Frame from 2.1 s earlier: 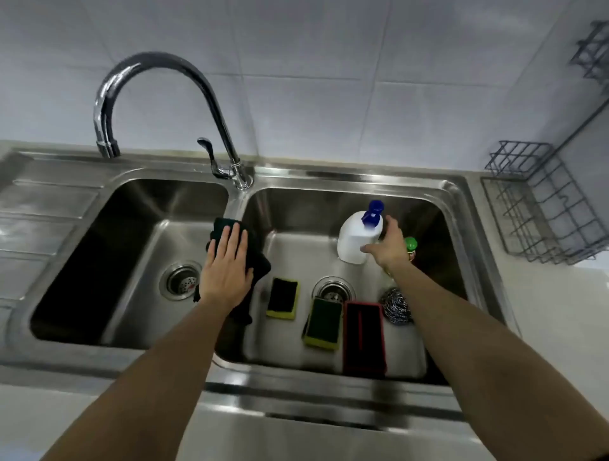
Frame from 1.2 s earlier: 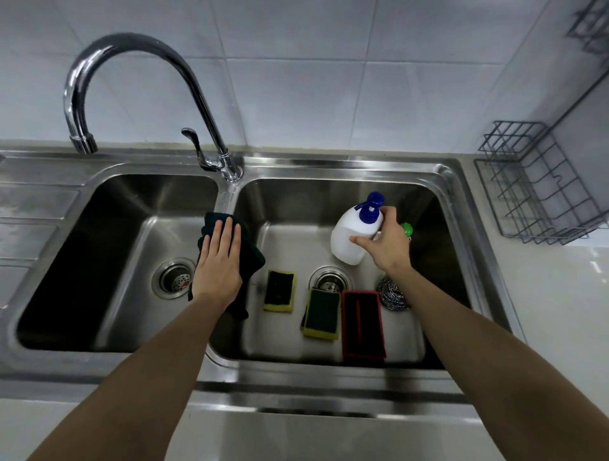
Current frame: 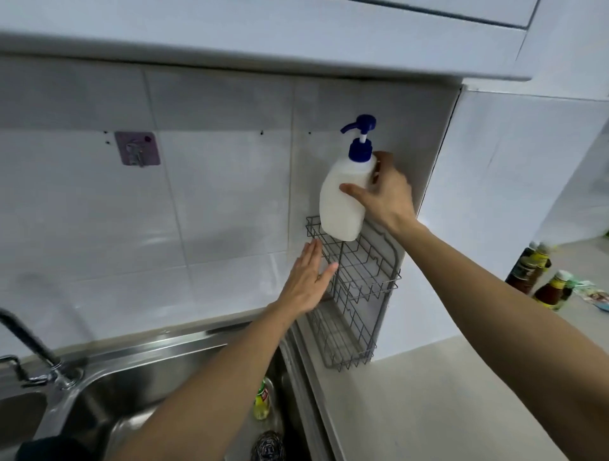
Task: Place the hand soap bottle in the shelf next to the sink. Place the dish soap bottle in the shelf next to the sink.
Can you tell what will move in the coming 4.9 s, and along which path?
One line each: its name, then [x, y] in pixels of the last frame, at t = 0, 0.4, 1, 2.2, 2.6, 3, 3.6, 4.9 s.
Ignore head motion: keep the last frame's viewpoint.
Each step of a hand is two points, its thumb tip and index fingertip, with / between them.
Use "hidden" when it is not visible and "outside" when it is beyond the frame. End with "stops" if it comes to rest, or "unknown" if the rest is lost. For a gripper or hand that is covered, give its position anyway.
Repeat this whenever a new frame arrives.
white pump soap bottle: [345, 192] [335, 200] [333, 204] stops
yellow dish soap bottle with green cap: [262, 400] [262, 400] [262, 400] [262, 400] [262, 400] [256, 397] [251, 401] [349, 226]
left hand: [336, 263]/[319, 238] [339, 262]/[324, 237] [334, 262]/[321, 236] [282, 311]/[272, 281] outside/[89, 448] outside outside [331, 343]/[319, 316]
right hand: [342, 185]/[370, 160] [326, 187]/[359, 172] [330, 226]/[346, 206] [326, 233]/[334, 224] [240, 382]/[249, 355] [246, 412]/[265, 382] [244, 408]/[258, 388] [344, 222]/[355, 207]

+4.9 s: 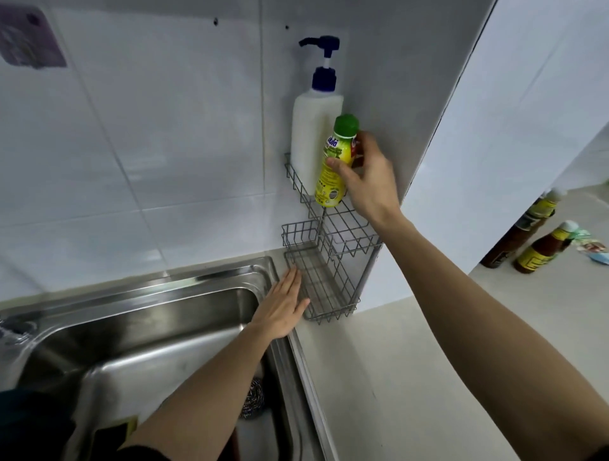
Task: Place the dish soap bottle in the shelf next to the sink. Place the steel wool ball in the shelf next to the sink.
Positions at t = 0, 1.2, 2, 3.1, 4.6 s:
yellow dish soap bottle with green cap: [336, 163] [320, 167] stops
steel wool ball: [252, 398] [252, 398] [252, 398] [239, 399] [345, 223]
left hand: [310, 297]/[299, 268] [312, 297]/[302, 265] [167, 351]/[166, 326] outside [343, 278]/[328, 231]
right hand: [329, 158]/[346, 138] [316, 188]/[331, 166] [231, 274]/[238, 271] [235, 409]/[252, 379] [351, 207]/[363, 197]

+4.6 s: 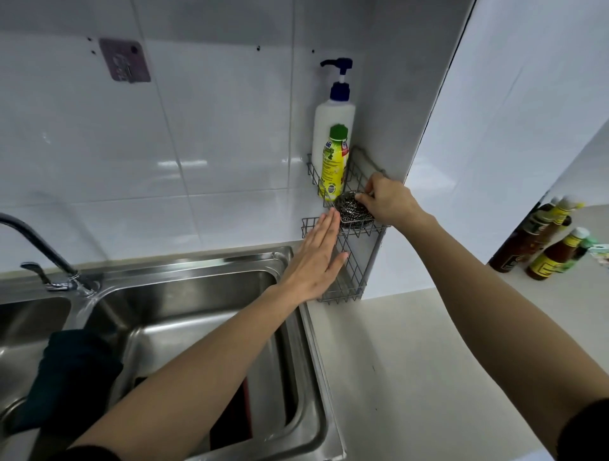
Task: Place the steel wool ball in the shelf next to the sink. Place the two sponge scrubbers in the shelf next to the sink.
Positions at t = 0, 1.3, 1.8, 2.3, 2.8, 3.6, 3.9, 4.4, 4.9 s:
green and yellow sponge stack: [191, 411] [191, 411] [191, 411] [191, 411] [192, 411] [233, 332] [284, 280] [333, 235] [327, 243]
left hand: [347, 251]/[336, 212] [321, 254]/[318, 217] [126, 338]/[121, 311] [67, 394]/[66, 355] [62, 395]/[61, 354] [190, 309]/[185, 297] [267, 256]/[267, 258] [297, 219]/[296, 216] [305, 245]/[304, 226]
right hand: [358, 194]/[369, 188] [367, 198]/[358, 187] [219, 306]/[217, 295] [186, 404]/[204, 405] [171, 415]/[194, 411] [217, 336]/[224, 329] [278, 279]/[281, 274] [331, 234]/[343, 234] [331, 234]/[340, 237]

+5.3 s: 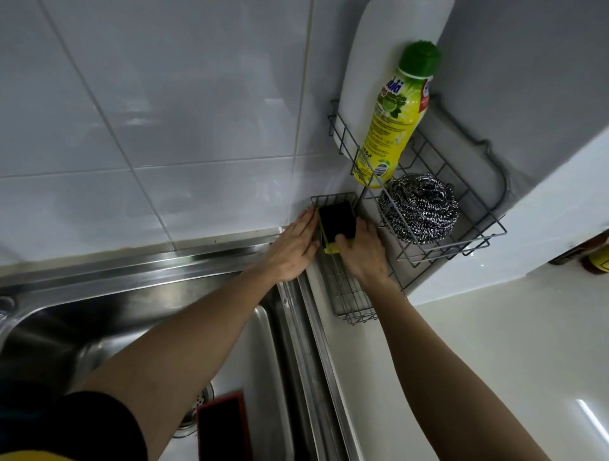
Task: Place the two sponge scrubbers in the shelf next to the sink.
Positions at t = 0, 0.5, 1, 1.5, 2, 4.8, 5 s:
small dark-topped yellow sponge: [110, 442] [110, 442] [110, 442] [110, 442] [110, 442] [340, 217] [339, 217]
left hand: [318, 240]/[315, 211] [317, 241]/[315, 211] [312, 241]/[310, 212] [119, 363]/[118, 324] outside [347, 288]/[333, 249] [347, 288]/[333, 248]
right hand: [342, 235]/[355, 224] [348, 239]/[346, 220] [358, 245]/[361, 219] [226, 337]/[226, 322] [107, 447]/[128, 449] [355, 242]/[357, 222] [355, 254]/[356, 235]

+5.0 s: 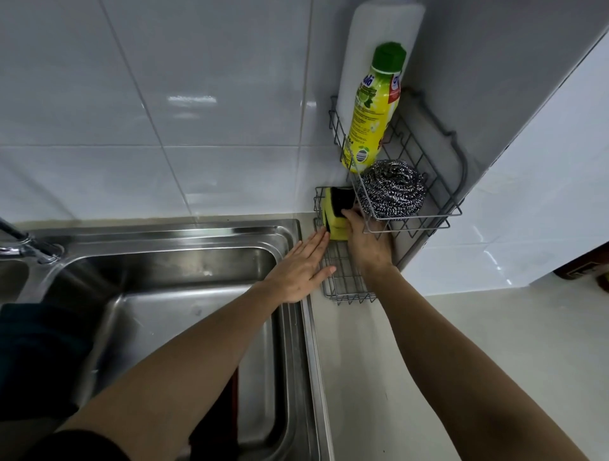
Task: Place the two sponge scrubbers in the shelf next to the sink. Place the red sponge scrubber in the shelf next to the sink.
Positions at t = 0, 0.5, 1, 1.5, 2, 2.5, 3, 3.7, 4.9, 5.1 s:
red and black scrubber: [221, 420] [221, 420] [221, 420] [213, 402] [199, 386] [255, 261] [365, 260] [361, 263] [346, 262] [342, 263]
left hand: [334, 267]/[327, 232] [329, 267]/[324, 233] [165, 324]/[163, 293] [17, 388]/[7, 344] [13, 399]/[3, 345] [131, 332]/[124, 295] [316, 295]/[311, 256] [326, 297]/[329, 261] [324, 298]/[330, 263] [304, 299]/[306, 263]
right hand: [349, 241]/[354, 225] [356, 223]/[355, 207] [236, 318]/[238, 310] [203, 411]/[220, 402] [187, 405]/[197, 391] [252, 297]/[257, 281] [373, 245]/[377, 253] [362, 237]/[362, 239] [360, 261]/[360, 254] [357, 257]/[355, 250]

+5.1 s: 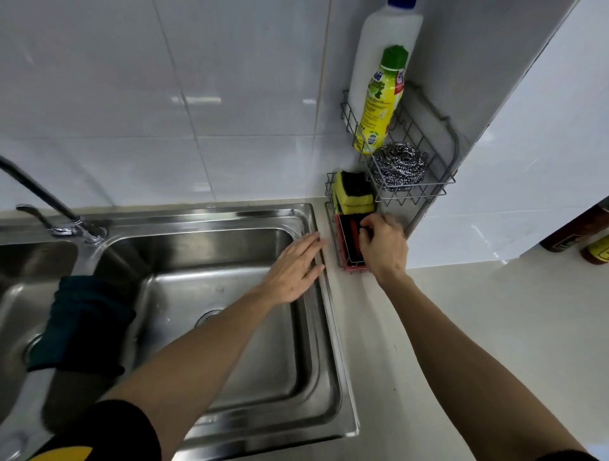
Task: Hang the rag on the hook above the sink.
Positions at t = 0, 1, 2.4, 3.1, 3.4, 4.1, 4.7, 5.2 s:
red and black scrubber: [351, 241] [367, 234] [367, 234] [367, 234] [367, 234] [367, 234] hidden hidden
dark green rag: [84, 323] [72, 323] [71, 275] [157, 242] [165, 274] [118, 235] [110, 211] [118, 132]
left hand: [323, 264]/[323, 236] [29, 338]/[42, 361] outside/[18, 255] [91, 250]/[87, 252] [118, 176]/[115, 168] [97, 129]/[103, 129] [88, 54]/[91, 52] outside
right hand: [367, 229]/[365, 223] [77, 321]/[102, 295] [38, 233]/[53, 235] [161, 214]/[176, 204] [187, 246]/[191, 264] [99, 121]/[105, 117] [96, 57]/[98, 59] outside

